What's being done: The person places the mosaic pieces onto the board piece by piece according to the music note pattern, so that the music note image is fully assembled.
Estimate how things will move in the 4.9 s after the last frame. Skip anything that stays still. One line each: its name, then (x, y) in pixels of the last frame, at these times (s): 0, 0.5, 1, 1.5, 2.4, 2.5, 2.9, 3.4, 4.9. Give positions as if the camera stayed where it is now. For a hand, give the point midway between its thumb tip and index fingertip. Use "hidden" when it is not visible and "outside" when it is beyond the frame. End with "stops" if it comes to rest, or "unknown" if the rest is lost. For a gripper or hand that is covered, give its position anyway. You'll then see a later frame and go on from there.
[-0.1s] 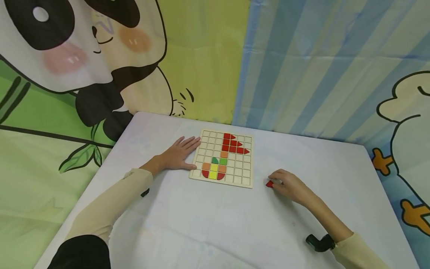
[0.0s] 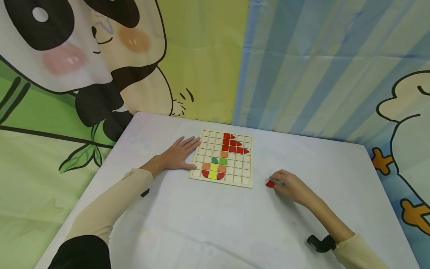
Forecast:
small red mosaic piece: (270, 185) (270, 184) (269, 183) (268, 180) (265, 178) (265, 178) (262, 173) (257, 173) (208, 157)
right hand: (270, 185) (270, 187) (267, 188) (267, 184) (264, 180) (263, 180) (260, 176) (256, 172) (207, 156)

